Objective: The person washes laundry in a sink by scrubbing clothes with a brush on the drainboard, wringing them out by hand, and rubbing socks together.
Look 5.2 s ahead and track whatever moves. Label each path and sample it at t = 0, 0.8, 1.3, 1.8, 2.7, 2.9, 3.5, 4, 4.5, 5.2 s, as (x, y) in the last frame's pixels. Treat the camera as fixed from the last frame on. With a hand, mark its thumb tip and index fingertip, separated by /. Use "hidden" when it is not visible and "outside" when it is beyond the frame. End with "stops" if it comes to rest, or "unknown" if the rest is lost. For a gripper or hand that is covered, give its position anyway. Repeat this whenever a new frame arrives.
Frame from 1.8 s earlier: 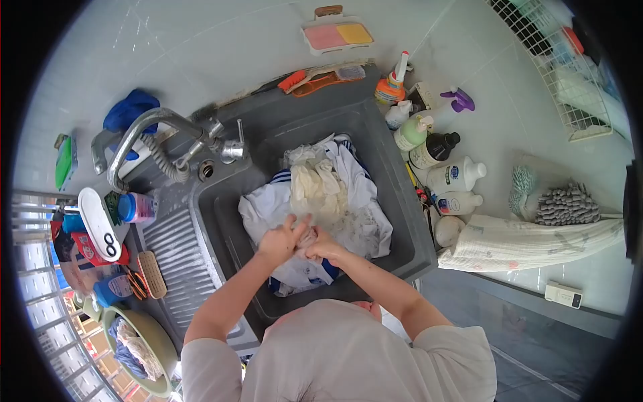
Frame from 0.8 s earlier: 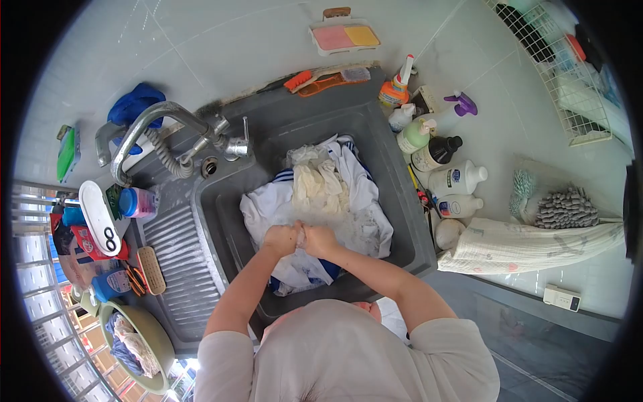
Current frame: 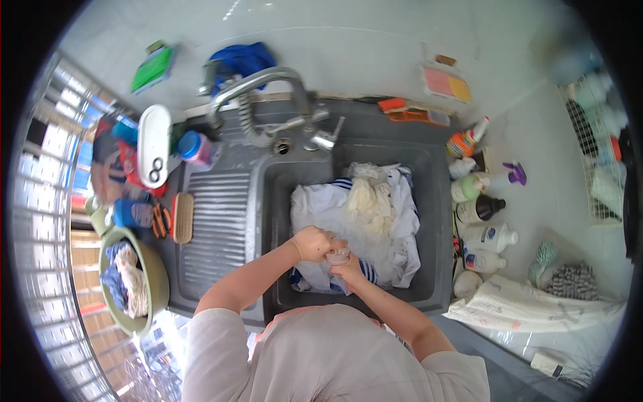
small mauve garment: (339, 258) (114, 281) (115, 289) stops
cream garment: (371, 203) (371, 203) (365, 213) (381, 230) (378, 201) (368, 203) (338, 236) (333, 234) (363, 236) (364, 207)
left hand: (323, 255)/(347, 244) (130, 294)/(104, 283) (116, 272)/(98, 258) (349, 244)/(335, 205) (368, 211)/(348, 211) (372, 249)/(360, 240) (327, 255)/(323, 242) (316, 252)/(315, 251) (332, 264)/(336, 253) (295, 222)/(278, 192)
right hand: (330, 271)/(332, 252) (360, 232)/(371, 203) (372, 248)/(375, 241) (435, 233)/(417, 219) (451, 235)/(434, 223) (397, 224)/(391, 207) (344, 251)/(343, 243) (340, 239)/(344, 240) (354, 240)/(359, 243) (359, 237)/(336, 255)

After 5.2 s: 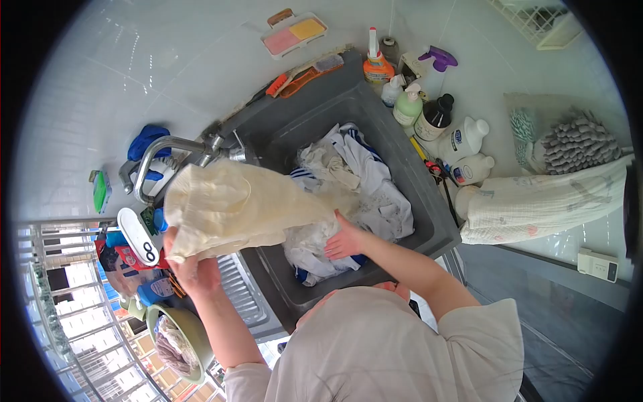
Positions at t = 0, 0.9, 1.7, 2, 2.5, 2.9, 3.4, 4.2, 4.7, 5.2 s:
cream garment: (241, 206) (321, 224) (308, 220) (262, 268) (214, 301) (213, 306) (156, 328) (193, 302) (180, 309) (149, 336)
left hand: (194, 247)/(180, 232) (316, 247)/(293, 221) (321, 229)/(307, 205) (242, 288)/(224, 275) (233, 319)/(193, 306) (201, 301)/(199, 295) (145, 319)/(136, 318) (177, 304)/(168, 293) (172, 334)/(168, 325) (92, 301)/(85, 295)
right hand: (331, 212)/(324, 238) (352, 219)/(350, 204) (326, 230)/(325, 213) (289, 234)/(286, 224) (208, 297)/(197, 291) (206, 302)/(199, 294) (131, 298)/(124, 295) (188, 262)/(184, 261) (172, 267)/(170, 264) (128, 329)/(118, 311)

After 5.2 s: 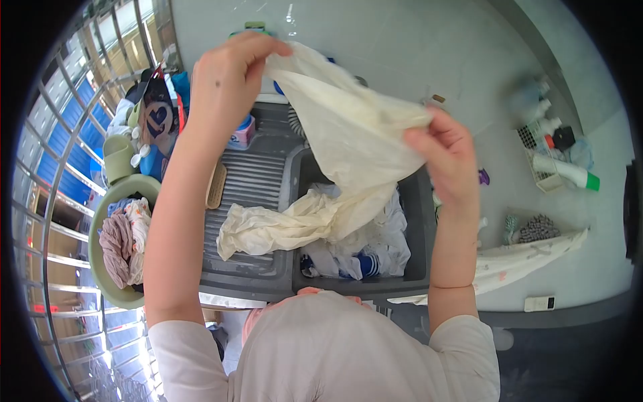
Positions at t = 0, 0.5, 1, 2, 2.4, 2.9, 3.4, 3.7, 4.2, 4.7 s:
cream garment: (347, 161) (281, 206) (270, 199) (264, 206) (268, 214) (275, 205) (262, 205) (263, 208) (261, 207) (267, 209)
wooden scrub brush with orange bristles: (216, 185) (216, 185) (216, 185) (211, 187) (254, 178) (363, 232) (278, 197) (256, 163) (262, 161) (255, 184)
left hand: (258, 61)/(283, 49) (248, 148)/(255, 147) (248, 189)/(243, 174) (255, 228)/(236, 208) (254, 230)/(239, 209) (254, 232)/(241, 209) stops
right hand: (408, 133)/(397, 116) (286, 169)/(287, 145) (274, 154)/(277, 148) (215, 197)/(197, 185) (248, 186)/(253, 154) (355, 235)/(370, 226) (271, 197)/(278, 176) (246, 181)/(243, 162) (252, 179)/(248, 161) (260, 163)/(253, 146)

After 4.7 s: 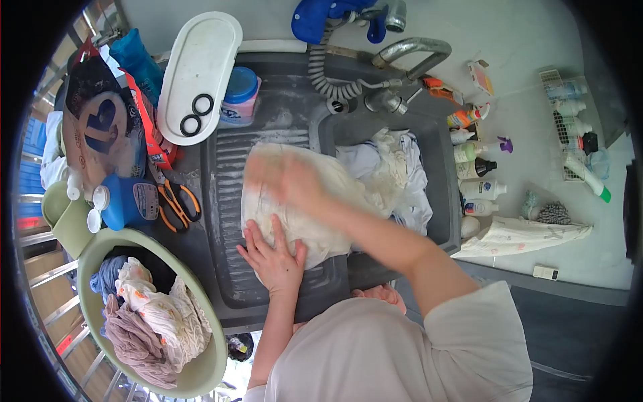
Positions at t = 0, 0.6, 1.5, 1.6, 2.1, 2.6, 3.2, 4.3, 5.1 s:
cream garment: (304, 209) (298, 209) (305, 195) (300, 209) (300, 192) (298, 209) (302, 209) (320, 202) (312, 207)
wooden scrub brush with orange bristles: (271, 171) (269, 174) (258, 210) (270, 144) (255, 215) (275, 133) (270, 135) (378, 189) (275, 172)
left hand: (296, 242)/(275, 216) (297, 243)/(274, 219) (297, 242)/(274, 218) (298, 241)/(274, 218) (287, 245)/(272, 240) (279, 250)/(277, 255) (280, 251)/(279, 247) (286, 207)/(273, 195) (281, 218)/(281, 214)
right hand: (278, 144)/(265, 121) (266, 198)/(247, 179) (264, 159)/(255, 132) (266, 167)/(255, 142) (257, 186)/(241, 163) (268, 159)/(257, 140) (261, 150)/(257, 124) (370, 191)/(378, 175) (273, 180)/(265, 153)

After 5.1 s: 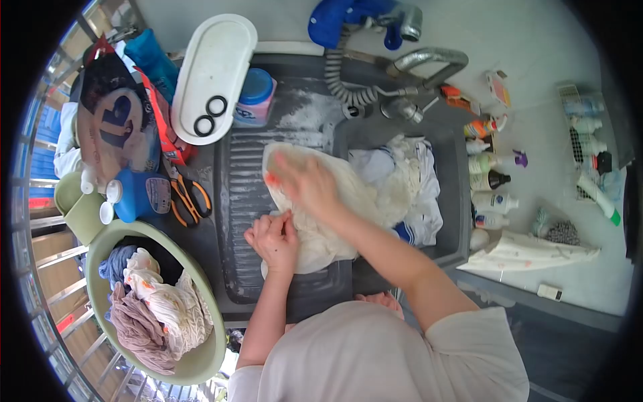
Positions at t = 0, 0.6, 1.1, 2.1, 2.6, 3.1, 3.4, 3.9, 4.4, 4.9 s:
cream garment: (321, 211) (323, 211) (323, 212) (322, 213) (318, 220) (317, 212) (315, 214) (315, 219) (311, 219) (315, 215)
wooden scrub brush with orange bristles: (286, 175) (290, 189) (267, 151) (289, 181) (279, 142) (367, 176) (352, 176) (307, 189) (291, 138) (276, 200)
left hand: (290, 219)/(290, 216) (288, 218)/(286, 217) (287, 218)/(287, 218) (288, 216)/(287, 218) (288, 217)/(287, 218) (305, 208)/(294, 193) (296, 217)/(287, 206) (273, 250)/(275, 247) (281, 247)/(273, 251) (283, 246)/(279, 252)
right hand: (285, 182)/(277, 155) (286, 195)/(276, 169) (262, 163)/(256, 133) (281, 188)/(278, 160) (268, 156)/(268, 129) (361, 178)/(371, 149) (349, 190)/(353, 157) (304, 198)/(310, 160) (289, 157)/(276, 128) (271, 212)/(256, 192)

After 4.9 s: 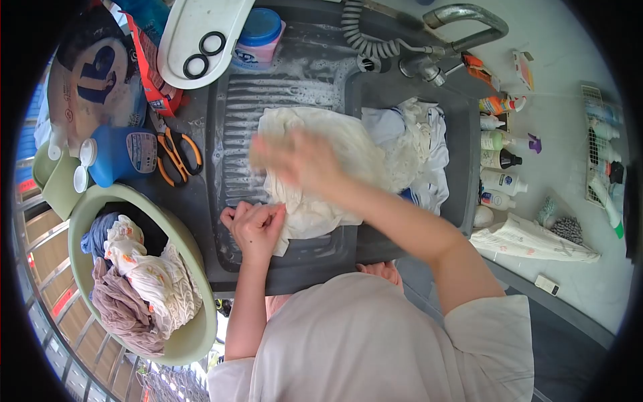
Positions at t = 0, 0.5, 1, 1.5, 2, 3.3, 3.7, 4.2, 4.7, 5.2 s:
cream garment: (321, 174) (321, 173) (322, 167) (323, 162) (325, 160) (328, 160) (328, 168) stops
wooden scrub brush with orange bristles: (276, 155) (358, 106) (289, 196) (287, 185) (293, 190) (300, 189) stops
right hand: (270, 168)/(255, 145) (373, 88)/(337, 84) (284, 207)/(274, 169) (282, 182)/(264, 156) (291, 204)/(278, 166) (357, 94)/(359, 91) (309, 150)/(309, 147) (379, 108)/(381, 103) (451, 98)/(450, 96) (344, 54)/(341, 57)

